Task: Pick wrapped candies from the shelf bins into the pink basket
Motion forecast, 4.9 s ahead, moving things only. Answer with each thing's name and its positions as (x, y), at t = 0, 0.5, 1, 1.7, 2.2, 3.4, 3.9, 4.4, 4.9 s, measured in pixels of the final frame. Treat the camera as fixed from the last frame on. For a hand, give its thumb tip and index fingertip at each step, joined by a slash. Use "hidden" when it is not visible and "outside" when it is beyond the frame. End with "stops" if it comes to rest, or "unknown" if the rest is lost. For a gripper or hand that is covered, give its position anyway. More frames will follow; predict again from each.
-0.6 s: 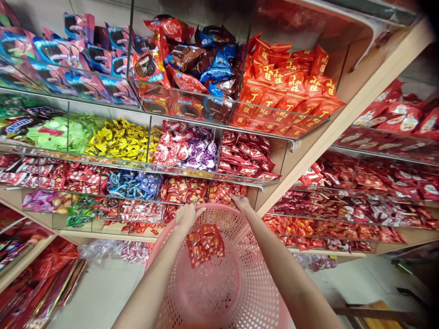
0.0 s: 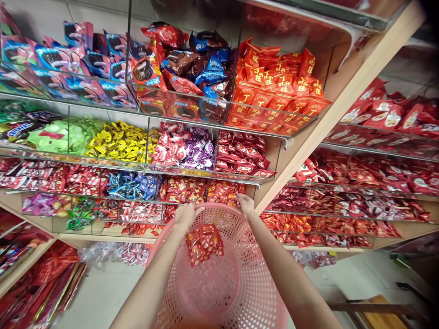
small red candy packet: (233, 198) (226, 203) (198, 228) (202, 221) hidden hidden hidden hidden hidden
small red candy packet: hidden hidden hidden hidden (222, 192) (210, 221) (211, 222) hidden hidden
right hand: (235, 195)/(237, 195) (236, 206)/(233, 202) (204, 223)/(200, 224) (209, 210)/(208, 212) (219, 191)/(225, 197) (215, 213)/(219, 219) (217, 211)/(219, 219) (222, 194)/(225, 185) (228, 196)/(231, 190)

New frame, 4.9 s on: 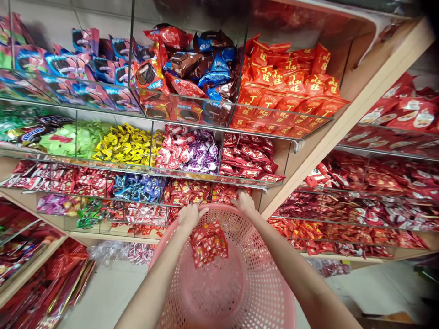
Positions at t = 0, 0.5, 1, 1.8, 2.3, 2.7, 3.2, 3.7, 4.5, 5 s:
small red candy packet: (234, 198) (209, 235) (217, 236) (216, 238) (221, 234) (220, 236) (210, 233) (209, 229) hidden hidden
right hand: (233, 199)/(236, 194) (212, 250)/(210, 238) (220, 243)/(221, 240) (218, 243)/(219, 245) (230, 236)/(229, 236) (227, 240)/(228, 242) (208, 251)/(207, 241) (207, 240)/(209, 230) (216, 198)/(222, 201) (231, 196)/(230, 199)

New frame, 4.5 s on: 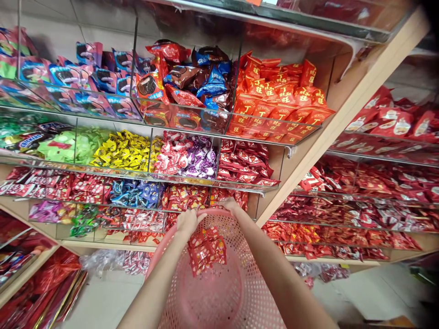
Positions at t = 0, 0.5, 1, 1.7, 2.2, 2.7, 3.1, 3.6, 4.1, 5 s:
small red candy packet: hidden (227, 200) (221, 220) (206, 230) hidden hidden hidden hidden hidden hidden
small red candy packet: hidden hidden hidden hidden hidden (221, 197) (229, 199) (219, 229) (213, 230) (203, 233)
right hand: (215, 202)/(220, 205) (229, 201)/(228, 203) (231, 214)/(229, 215) (209, 224)/(209, 229) (218, 200)/(222, 204) (220, 199)/(223, 203) (236, 199)/(235, 199) (227, 219)/(227, 223) unknown

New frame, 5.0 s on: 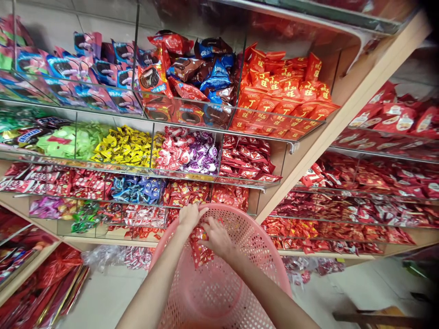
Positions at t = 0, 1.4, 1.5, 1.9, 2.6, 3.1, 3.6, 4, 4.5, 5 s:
small red candy packet: hidden hidden hidden hidden hidden hidden hidden (221, 195) (217, 218) (209, 226)
right hand: (200, 239)/(202, 227) (223, 195)/(222, 197) (223, 190)/(223, 193) unknown

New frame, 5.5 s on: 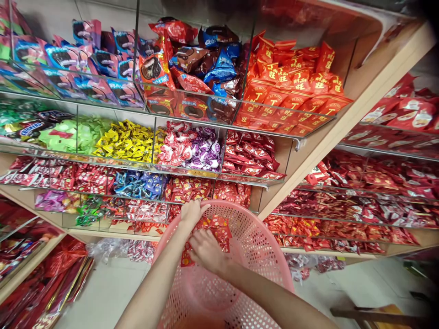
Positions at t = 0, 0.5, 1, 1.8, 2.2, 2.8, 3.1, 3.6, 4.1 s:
pink perforated plastic basket: (223, 273) (223, 271) (222, 271) (220, 267) (219, 265) (218, 263) (219, 266) stops
small red candy packet: hidden hidden hidden hidden hidden (225, 191) (224, 190) (220, 215) (213, 229)
right hand: (190, 250)/(192, 243) (182, 268)/(178, 244) (182, 271)/(180, 261) (215, 216)/(216, 210) (226, 203)/(225, 205) (226, 192)/(227, 195) (229, 189)/(229, 192) (230, 212)/(232, 217) (218, 229)/(221, 233)

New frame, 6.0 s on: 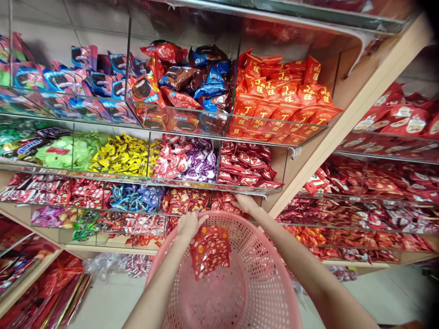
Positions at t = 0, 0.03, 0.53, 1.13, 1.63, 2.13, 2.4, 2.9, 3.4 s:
small red candy packet: (232, 200) (232, 200) (216, 240) hidden hidden hidden hidden hidden hidden
small red candy packet: hidden hidden hidden hidden (228, 203) (231, 207) (219, 222) (206, 229) (206, 229)
right hand: (232, 202)/(229, 192) (233, 203)/(230, 193) (223, 250)/(218, 240) (227, 212)/(226, 208) (232, 205)/(232, 208) (238, 207)/(239, 211) (228, 217)/(231, 222) (207, 226)/(210, 230) (214, 225)/(216, 229)

